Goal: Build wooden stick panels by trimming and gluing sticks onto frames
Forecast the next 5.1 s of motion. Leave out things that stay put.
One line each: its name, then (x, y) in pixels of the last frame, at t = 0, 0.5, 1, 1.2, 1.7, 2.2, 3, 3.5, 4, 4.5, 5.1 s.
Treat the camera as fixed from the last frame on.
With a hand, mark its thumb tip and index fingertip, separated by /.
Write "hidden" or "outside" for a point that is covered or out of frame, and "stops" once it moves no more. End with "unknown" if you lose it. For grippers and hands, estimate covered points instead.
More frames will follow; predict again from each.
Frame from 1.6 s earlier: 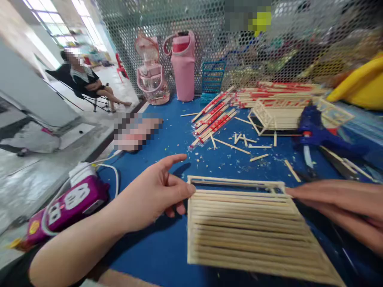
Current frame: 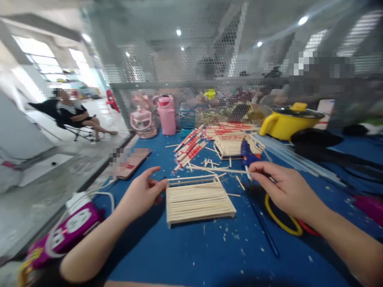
long wooden stick: (220, 170) outside (244, 269) (236, 251) (225, 235) (248, 239) (250, 243) (251, 237) (225, 230) (244, 266) outside
blue-handled cutting pliers: (261, 217) (261, 217) (261, 217) (261, 217) (265, 208) (312, 256) outside (278, 279) (287, 204) (311, 242) (311, 242)
left hand: (167, 179)/(159, 168) (246, 286)/(254, 286) (245, 280)/outside (237, 262)/(235, 283) (222, 245)/(226, 252) (255, 256)/(256, 265) (245, 257)/outside (246, 248)/(248, 279) (220, 237)/(218, 267) (245, 273)/outside outside
right hand: (252, 175)/(248, 175) outside (293, 218)/(283, 210) (276, 210)/(278, 195) (272, 226)/(277, 186) (291, 273)/(258, 208) outside/(248, 242) outside/(246, 244) (281, 218)/(281, 192) (257, 275)/(248, 269) outside

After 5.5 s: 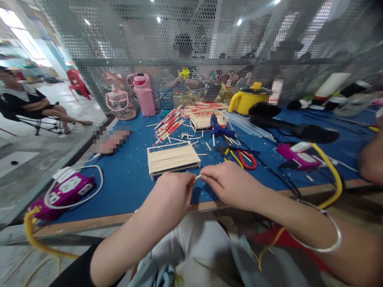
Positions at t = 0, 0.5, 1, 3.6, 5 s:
slatted wooden stick panel: (174, 159) (174, 159) (174, 159) (179, 153) (176, 155)
long wooden stick: (196, 178) (190, 169) (150, 138) (179, 143) (176, 146)
short wooden stick offcut: (202, 175) (210, 142) (177, 134) hidden hidden
left hand: (193, 181)/(193, 192) (188, 172)/(195, 172) (170, 138)/(179, 123) (157, 144)/(153, 136) (155, 148)/(148, 139)
right hand: (203, 176)/(208, 187) (215, 142)/(208, 145) (187, 133)/(180, 133) unknown

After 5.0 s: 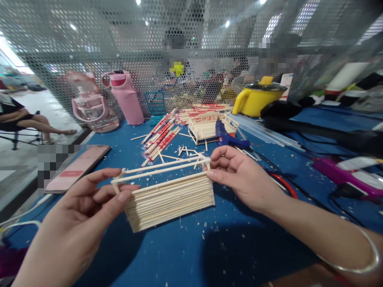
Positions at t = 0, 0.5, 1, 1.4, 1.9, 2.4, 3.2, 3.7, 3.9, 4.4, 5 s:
slatted wooden stick panel: (169, 196) (169, 197) (175, 199) (167, 194) (167, 194) (162, 195) (162, 195) (161, 206) (160, 200) (164, 191) (164, 191)
long wooden stick: (169, 183) (169, 183) (173, 186) (204, 193) (207, 192) (207, 192) (211, 196) (217, 202) (216, 200) (193, 136) (250, 264)
blue-handled cutting pliers: hidden hidden hidden hidden hidden (278, 202) (256, 183) (375, 256) hidden (362, 268) outside
right hand: (207, 172)/(213, 162) (207, 173)/(212, 161) (209, 178)/(213, 161) (215, 195)/(211, 169) (217, 182)/(214, 173) (262, 128)/(256, 138) (264, 202)/(253, 164) outside/(310, 211) outside/(320, 239) outside/(285, 220) outside/(287, 253)

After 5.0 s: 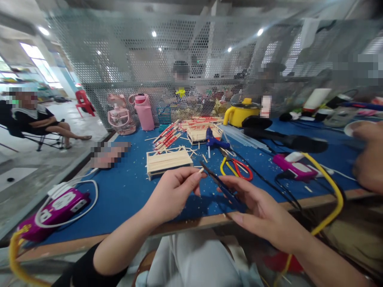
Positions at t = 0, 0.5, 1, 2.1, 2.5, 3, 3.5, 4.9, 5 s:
long wooden stick: (200, 171) (199, 177) (199, 181) (198, 181) (177, 172) (168, 201) (191, 181) (195, 195) (195, 197)
blue-handled cutting pliers: (220, 185) (218, 187) (217, 191) (217, 188) (222, 173) (207, 172) stops
yellow and red scissors: (235, 166) (235, 166) (235, 166) (235, 166) (235, 166) (226, 159) (251, 180) (220, 204) (219, 204)
left hand: (204, 172)/(204, 189) (201, 179)/(203, 193) (201, 184)/(204, 196) (198, 185)/(204, 187) (177, 175)/(181, 174) (189, 186)/(193, 185) (190, 182)/(197, 188) (195, 195)/(201, 208) (194, 195)/(201, 204)
right hand: (232, 212)/(222, 180) (230, 214)/(219, 180) (221, 204)/(214, 180) (226, 202)/(214, 190) (223, 182)/(229, 166) (227, 165)/(229, 158) (243, 186)/(238, 170) (204, 218)/(211, 198) (203, 219)/(211, 196)

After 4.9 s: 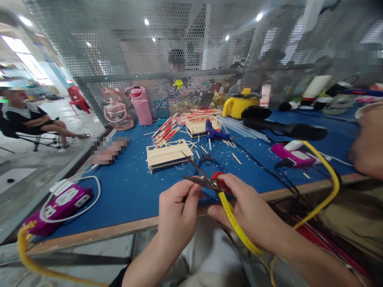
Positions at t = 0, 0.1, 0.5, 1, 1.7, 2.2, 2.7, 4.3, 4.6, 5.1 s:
long wooden stick: (197, 185) (198, 187) (201, 191) (206, 183) (177, 186) (180, 159) hidden (177, 152) stops
yellow and red scissors: (223, 191) (222, 192) (224, 193) (223, 189) (244, 170) (247, 159) stops
left hand: (197, 184)/(204, 197) (197, 185)/(204, 194) (200, 187)/(208, 187) (205, 186)/(212, 186) (190, 180)/(199, 168) (172, 146)/(174, 139) (157, 147)/(151, 146) (157, 152)/(153, 144) stops
right hand: (207, 206)/(213, 187) (207, 207)/(213, 185) (211, 211)/(215, 186) (208, 192)/(223, 194) (222, 157)/(231, 158) (193, 157)/(197, 165) unknown

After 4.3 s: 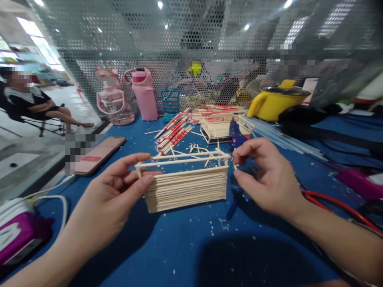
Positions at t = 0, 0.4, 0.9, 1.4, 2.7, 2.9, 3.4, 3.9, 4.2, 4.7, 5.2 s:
slatted wooden stick panel: (186, 183) (184, 184) (183, 184) (192, 181) (189, 197) (194, 183) (183, 171) stops
long wooden stick: (189, 172) (187, 172) (185, 174) (193, 175) (220, 232) (220, 232) (199, 239) (205, 237) outside hidden hidden
yellow and red scissors: (329, 206) (329, 206) (329, 206) (329, 206) (329, 206) (329, 206) (313, 210) (347, 222) (355, 271) outside outside
left hand: (156, 176)/(152, 157) (154, 176)/(148, 158) (156, 176)/(149, 159) (175, 213)/(207, 198) (191, 225)/(216, 224) (183, 176)/(186, 171) (198, 207)/(190, 204) (194, 229)/(199, 225) (236, 269)/(233, 234) outside outside
right hand: (234, 170)/(237, 160) (225, 164)/(235, 157) (225, 167)/(234, 157) (228, 170)/(235, 157) (295, 163)/(299, 165) (307, 207)/(309, 208) (309, 212)/(310, 204) (333, 221)/(320, 190) (319, 269)/(297, 210) outside/(259, 262) outside/(260, 276)

